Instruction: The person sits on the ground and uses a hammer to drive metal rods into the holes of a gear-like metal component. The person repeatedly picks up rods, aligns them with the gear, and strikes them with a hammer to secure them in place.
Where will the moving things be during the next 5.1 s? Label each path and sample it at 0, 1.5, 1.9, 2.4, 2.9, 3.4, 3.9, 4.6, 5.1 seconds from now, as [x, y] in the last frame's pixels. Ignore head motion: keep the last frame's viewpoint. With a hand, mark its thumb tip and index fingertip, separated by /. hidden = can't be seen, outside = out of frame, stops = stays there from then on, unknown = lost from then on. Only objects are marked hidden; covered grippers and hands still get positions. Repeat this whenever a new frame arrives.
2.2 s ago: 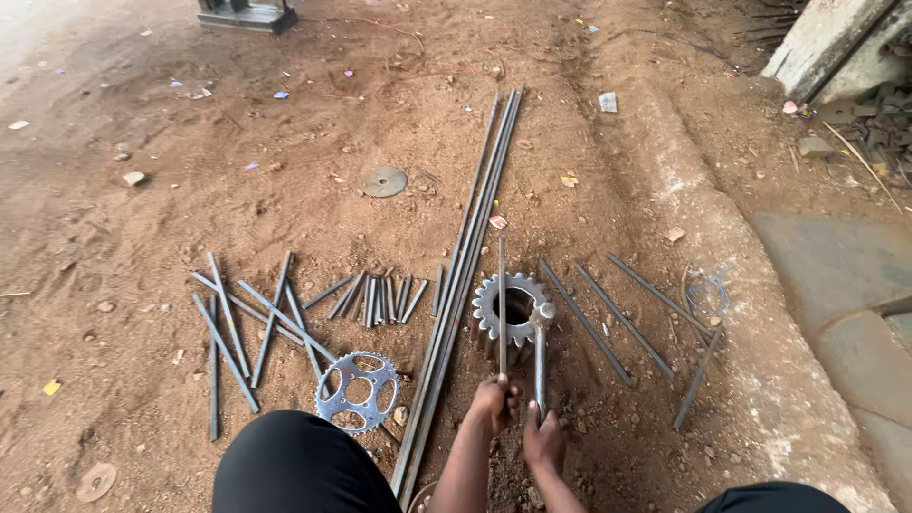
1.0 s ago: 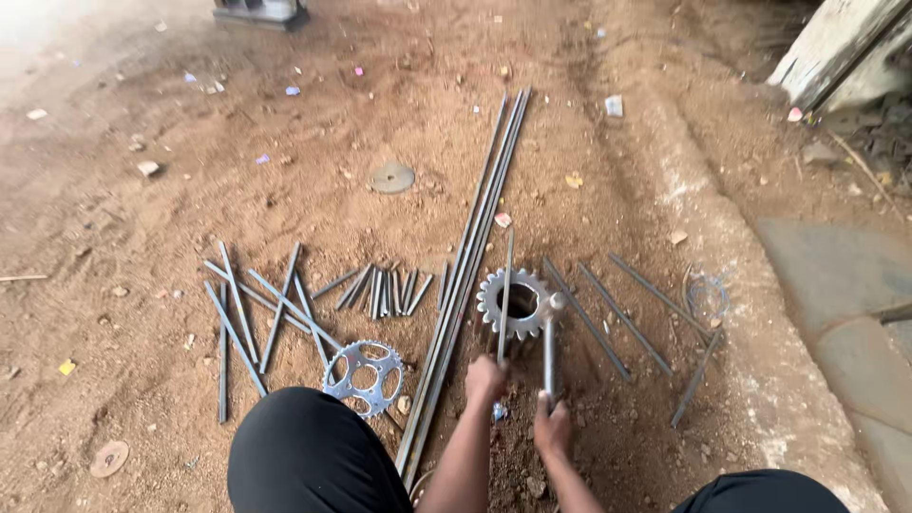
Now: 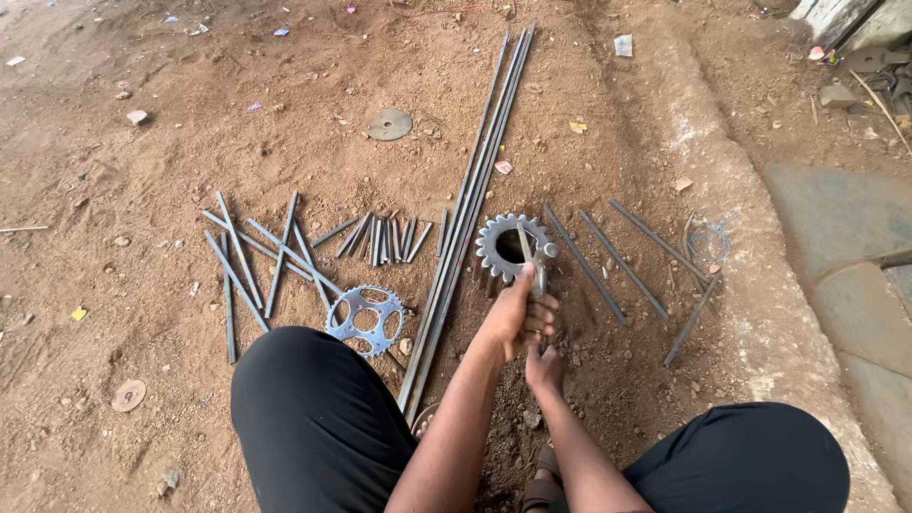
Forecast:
metal-handled hammer: [542, 285] [548, 302] [547, 301] [543, 287] [563, 243] [555, 289] [555, 298] stops
left hand: [528, 272]/[551, 307] [536, 256]/[547, 279] [533, 255]/[539, 283] [511, 296]/[515, 309] [510, 302]/[513, 325] [500, 296]/[505, 314] [527, 263]/[557, 274] [533, 251]/[548, 280] [540, 246]/[542, 277]
right hand: [535, 332]/[533, 357] [524, 338]/[535, 352] [522, 341]/[533, 352] [540, 321]/[537, 349] [549, 291]/[552, 297] [545, 331]/[543, 352] [544, 340]/[543, 359] stops

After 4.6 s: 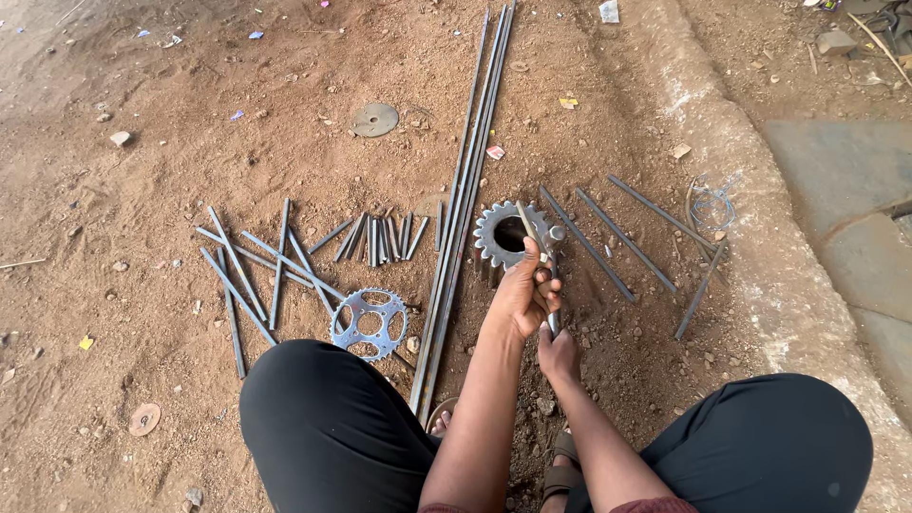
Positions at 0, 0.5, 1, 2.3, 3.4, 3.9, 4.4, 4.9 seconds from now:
metal-handled hammer: [553, 285] [551, 278] [552, 279] [559, 278] [556, 279] [557, 283] [560, 219] [521, 261]
square steel rod: [532, 232] [527, 225] [529, 224] [532, 223] [531, 227] [521, 283] [512, 260] [500, 254]
left hand: [525, 238]/[544, 266] [531, 233]/[536, 264] [540, 233]/[543, 263] [542, 233]/[547, 266] [538, 237]/[542, 265] [527, 343]/[528, 356] [505, 316]/[513, 328] [502, 295]/[503, 312]
right hand: [544, 325]/[549, 341] [545, 324]/[546, 341] [545, 325]/[546, 341] [548, 325]/[552, 342] [547, 324]/[549, 342] [545, 323]/[542, 345] [554, 274]/[549, 289] [517, 288]/[530, 307]

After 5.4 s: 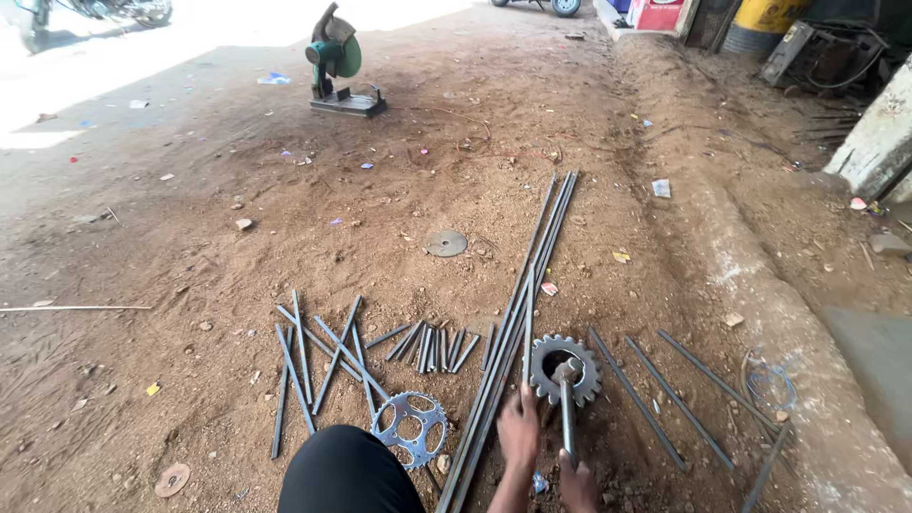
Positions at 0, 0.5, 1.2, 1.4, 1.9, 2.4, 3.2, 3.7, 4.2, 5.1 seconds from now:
metal-handled hammer: [567, 410] [574, 403] [569, 413] [568, 406] [590, 378] [577, 371] [558, 416] [568, 417] stops
square steel rod: [529, 331] [548, 410] [558, 368] [555, 353] [546, 400] [553, 409] [537, 403] [517, 404] [555, 368] [576, 376]
left hand: [523, 388]/[518, 397] [553, 387]/[534, 368] [544, 408]/[540, 413] [548, 405]/[539, 406] [541, 456]/[536, 456] [549, 470]/[542, 479] [533, 440]/[518, 434] [525, 433]/[523, 440] [565, 416]/[574, 420] [584, 402]/[593, 391]
right hand: [557, 434]/[564, 465] [565, 428]/[567, 461] [562, 435]/[559, 471] [563, 436]/[563, 469] [590, 431]/[590, 456] [578, 406]/[586, 420] [544, 430]/[572, 447] [530, 423]/[555, 443] unknown

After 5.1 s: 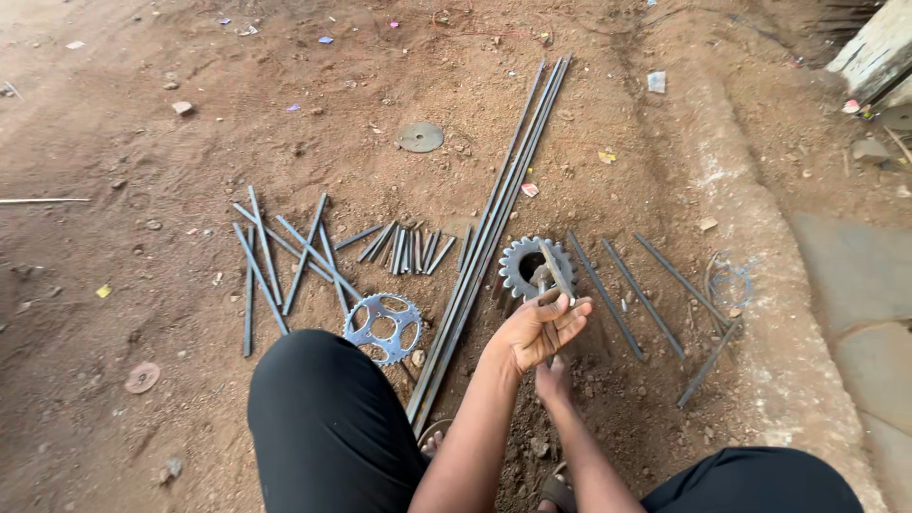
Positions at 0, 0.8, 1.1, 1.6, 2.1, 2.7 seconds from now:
left hand: [562, 294]/[571, 285] [561, 280]/[568, 299] [562, 276]/[564, 297] [567, 278]/[565, 297] [571, 298]/[578, 301] [563, 308]/[562, 318]
right hand: [535, 344]/[555, 338] [533, 348]/[547, 346] [531, 342]/[542, 350] [536, 346]/[536, 361] [538, 350]/[543, 363] [528, 333]/[527, 351]

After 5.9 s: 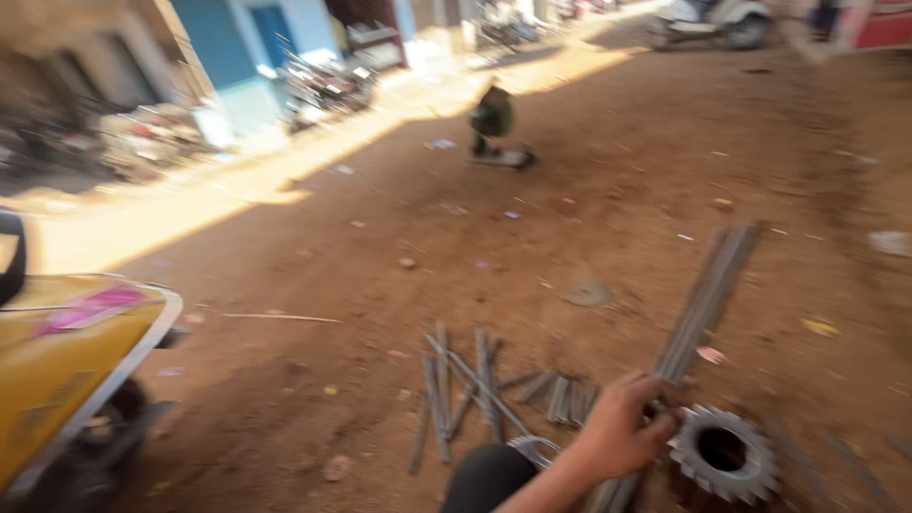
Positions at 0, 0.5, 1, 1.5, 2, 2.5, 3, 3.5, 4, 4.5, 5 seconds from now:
square steel rod: [801, 467] [801, 467] outside [905, 395] [888, 417] [789, 431] [760, 456] [778, 433] [777, 433] [786, 460] [758, 444]
left hand: [673, 422]/[677, 413] [721, 392]/[731, 375] [760, 405]/[762, 401] [746, 404]/[746, 393] [757, 410]/[763, 397] [744, 426]/[748, 408] [766, 441]/[774, 426] outside outside outside outside

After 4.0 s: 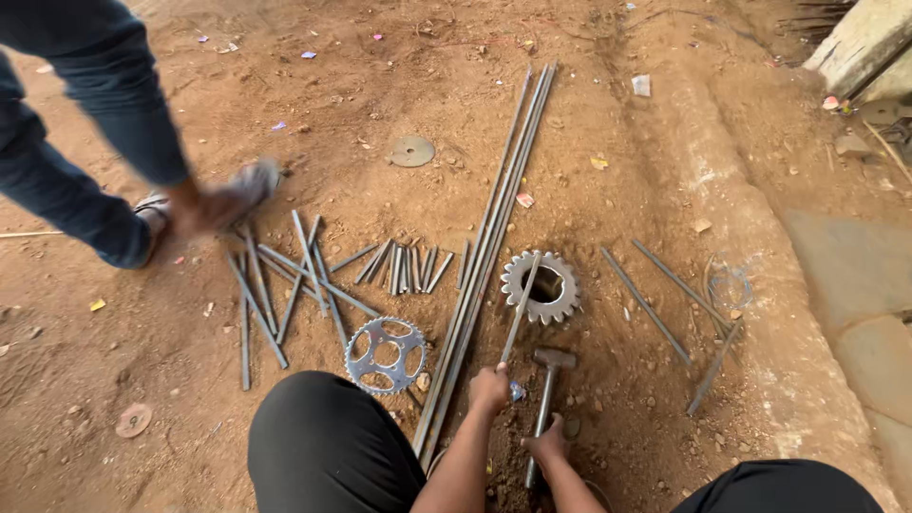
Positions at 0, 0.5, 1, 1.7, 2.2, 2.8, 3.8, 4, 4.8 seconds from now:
metal-handled hammer: [546, 403] [566, 388] [634, 204] [572, 234] [563, 309] [550, 332] [542, 338] stops
square steel rod: [520, 311] [528, 338] [504, 321] [513, 329] [525, 346] [542, 353] [562, 326] stops
left hand: [505, 363]/[499, 377] [511, 375]/[504, 391] [514, 366]/[506, 379] [516, 384]/[509, 401] [517, 394]/[510, 400] [533, 343]/[549, 350] [552, 332]/[587, 335] [557, 331]/[588, 332] [558, 319]/[571, 319]
right hand: [519, 439]/[555, 410] [558, 379]/[559, 380] [585, 277]/[596, 271] [570, 291]/[566, 293] [563, 342]/[556, 358] [552, 378]/[548, 393] [538, 382]/[537, 389] [538, 385]/[539, 386] [533, 384]/[530, 396]

